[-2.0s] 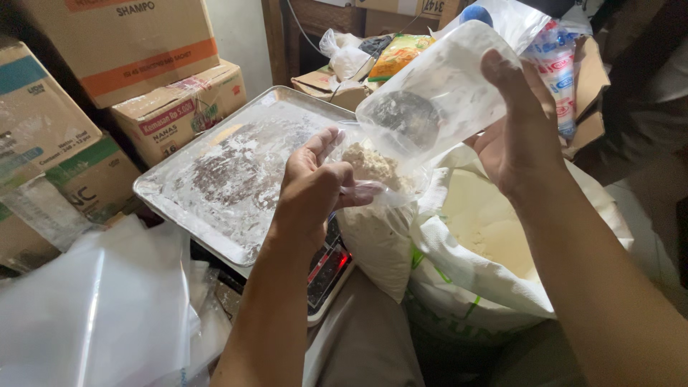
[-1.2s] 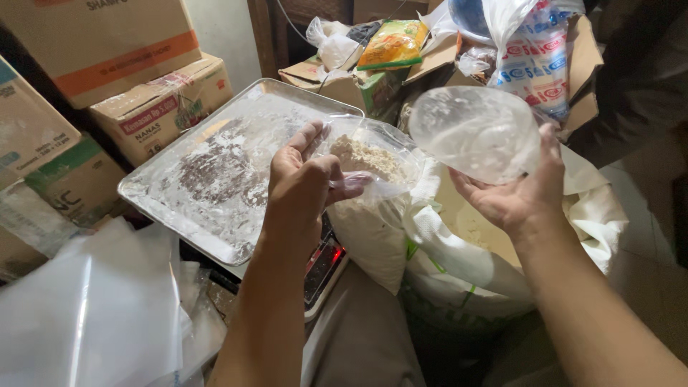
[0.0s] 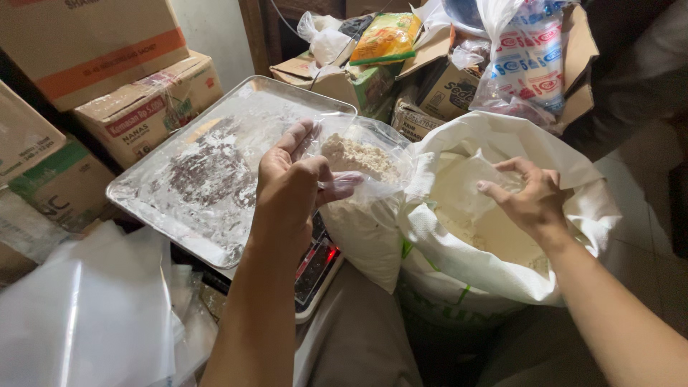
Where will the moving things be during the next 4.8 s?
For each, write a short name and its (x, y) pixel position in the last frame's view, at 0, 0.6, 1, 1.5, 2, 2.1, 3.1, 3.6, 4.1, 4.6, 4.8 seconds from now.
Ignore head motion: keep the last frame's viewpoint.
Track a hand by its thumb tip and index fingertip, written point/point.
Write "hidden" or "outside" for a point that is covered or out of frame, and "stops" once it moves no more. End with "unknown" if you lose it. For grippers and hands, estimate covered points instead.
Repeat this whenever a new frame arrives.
clear plastic bag of flour: (363, 202) (362, 203) (364, 206) (358, 203) (361, 204) (359, 203) (199, 93) (161, 113) (167, 108) (170, 114) (171, 116)
translucent plastic scoop: (475, 188) (459, 192) hidden hidden hidden hidden hidden hidden hidden hidden hidden
left hand: (322, 167)/(311, 127) (321, 163)/(311, 127) (334, 168)/(322, 128) (334, 143)/(307, 144) (319, 128)/(326, 162) (317, 129)/(323, 162) outside outside/(92, 53) outside/(97, 41) outside/(108, 53) outside/(106, 77)
right hand: (479, 189)/(497, 169) (463, 203)/(472, 177) (453, 142)/(438, 152) (397, 151)/(396, 164) (405, 133)/(401, 138) (409, 129)/(405, 129) outside outside outside (236, 4)/outside (223, 10)/(234, 9)

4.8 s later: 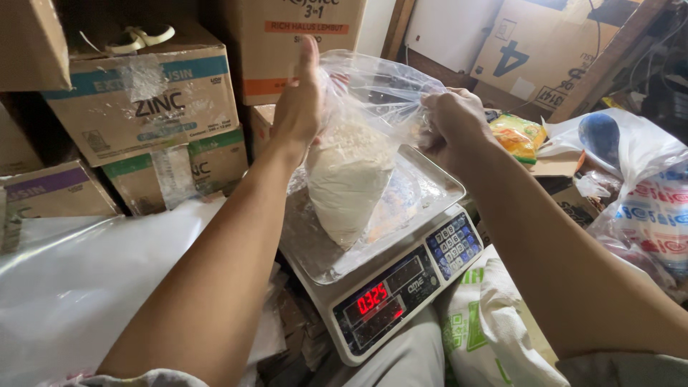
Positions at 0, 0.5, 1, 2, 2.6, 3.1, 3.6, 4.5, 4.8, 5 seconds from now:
clear plastic bag of flour: (355, 159) (357, 156) (363, 156) (371, 163) (371, 163) (364, 170) (367, 177) stops
left hand: (301, 47)/(316, 112) (295, 116)/(340, 123) (302, 135)/(346, 132) (298, 139)/(312, 141) (389, 26)/(330, 32) (339, 84)/(350, 99) (320, 92)/(328, 111) (354, 106)/(365, 92) (341, 121)/(353, 85) (360, 101)/(346, 101)
right hand: (422, 95)/(429, 96) (446, 107)/(425, 127) (413, 140)/(363, 147) (448, 153)/(411, 168) (452, 67)/(446, 87) (447, 112)/(436, 112) (449, 131)/(458, 132) (417, 151)/(426, 82) (421, 144)/(425, 107) (433, 116)/(440, 111)

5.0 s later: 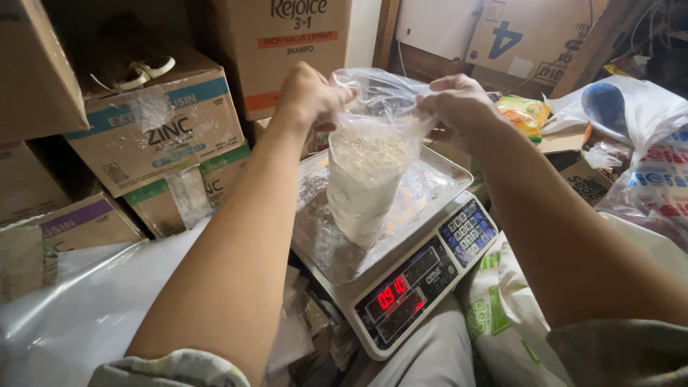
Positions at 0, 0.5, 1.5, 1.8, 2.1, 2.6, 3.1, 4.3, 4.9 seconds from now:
left hand: (350, 95)/(337, 97) (316, 111)/(317, 113) (360, 151)/(343, 86) (386, 129)/(352, 77) (389, 78)/(377, 53) (479, 147)/(472, 134) (495, 214)/(497, 202) (544, 313)/(531, 298) (557, 325)/(549, 299)
right hand: (424, 100)/(431, 94) (426, 120)/(429, 112) (409, 161)/(411, 94) (402, 137)/(397, 97) (416, 115)/(417, 97) (462, 146)/(470, 141) (521, 205)/(543, 189) (542, 302)/(575, 257) (566, 315)/(605, 259)

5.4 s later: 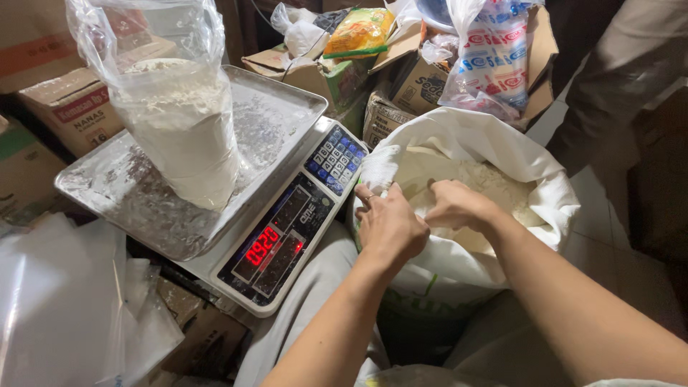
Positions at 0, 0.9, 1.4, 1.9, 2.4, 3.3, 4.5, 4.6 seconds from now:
translucent plastic scoop: (428, 196) (425, 211) (435, 198) (439, 199) (445, 188) (453, 186) (441, 196) (441, 196)
left hand: (415, 218)/(389, 188) (407, 216)/(380, 188) (409, 184)/(385, 166) (412, 180)/(397, 166) (419, 168)/(415, 164) (386, 182)/(348, 164) (366, 154)/(335, 147) (367, 151)/(336, 145)
right hand: (424, 222)/(435, 203) (457, 206)/(446, 206) (470, 196)/(458, 194) (472, 198)/(461, 195) (477, 190)/(462, 183) (492, 197)/(475, 182) (478, 201)/(470, 191) (475, 201)/(465, 190)

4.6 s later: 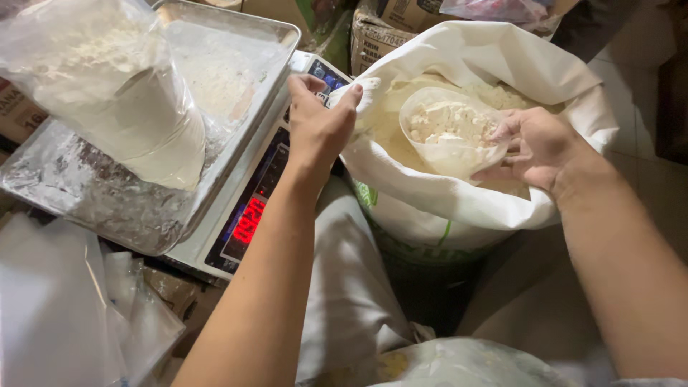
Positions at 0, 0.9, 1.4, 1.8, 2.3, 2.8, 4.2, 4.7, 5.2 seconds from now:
clear plastic bag of flour: (113, 86) (113, 86) (113, 86) (113, 86) (113, 86) (116, 75) (72, 76) (44, 76) (16, 81)
translucent plastic scoop: (451, 132) (455, 115) (400, 31) outside outside outside outside outside outside
left hand: (355, 88)/(316, 84) (348, 97)/(306, 82) (237, 93)/(228, 69) (100, 48)/outside outside outside outside outside outside
right hand: (495, 135)/(480, 122) (498, 104)/(488, 106) (433, 3)/(418, 10) outside outside outside outside outside outside

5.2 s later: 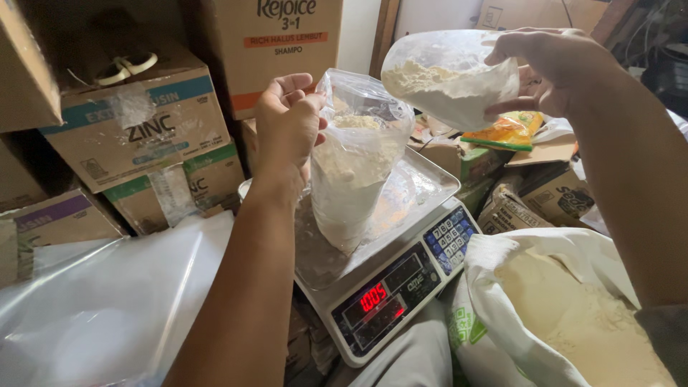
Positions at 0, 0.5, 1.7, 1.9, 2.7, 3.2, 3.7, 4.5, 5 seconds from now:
clear plastic bag of flour: (353, 170) (361, 170) (400, 164) (400, 164) (400, 164) (400, 164) (359, 171) (343, 167) (329, 171)
translucent plastic scoop: (449, 77) (452, 88) (605, 216) (625, 268) hidden hidden hidden hidden hidden
left hand: (322, 93)/(312, 80) (337, 88)/(326, 73) (526, 180)/(528, 162) (545, 202)/(547, 180) (506, 182)/(506, 160) (381, 114)/(360, 79) (354, 105)/(316, 97) (309, 65)/(312, 70) (261, 33)/(267, 37)
right hand: (493, 57)/(497, 46) (494, 72)/(501, 60) (661, 207)/(647, 194) (667, 255)/(662, 231) (550, 241)/(564, 223) (437, 125)/(451, 119) (387, 110)/(400, 116) (418, 60)/(416, 61) (429, 23)/(431, 25)

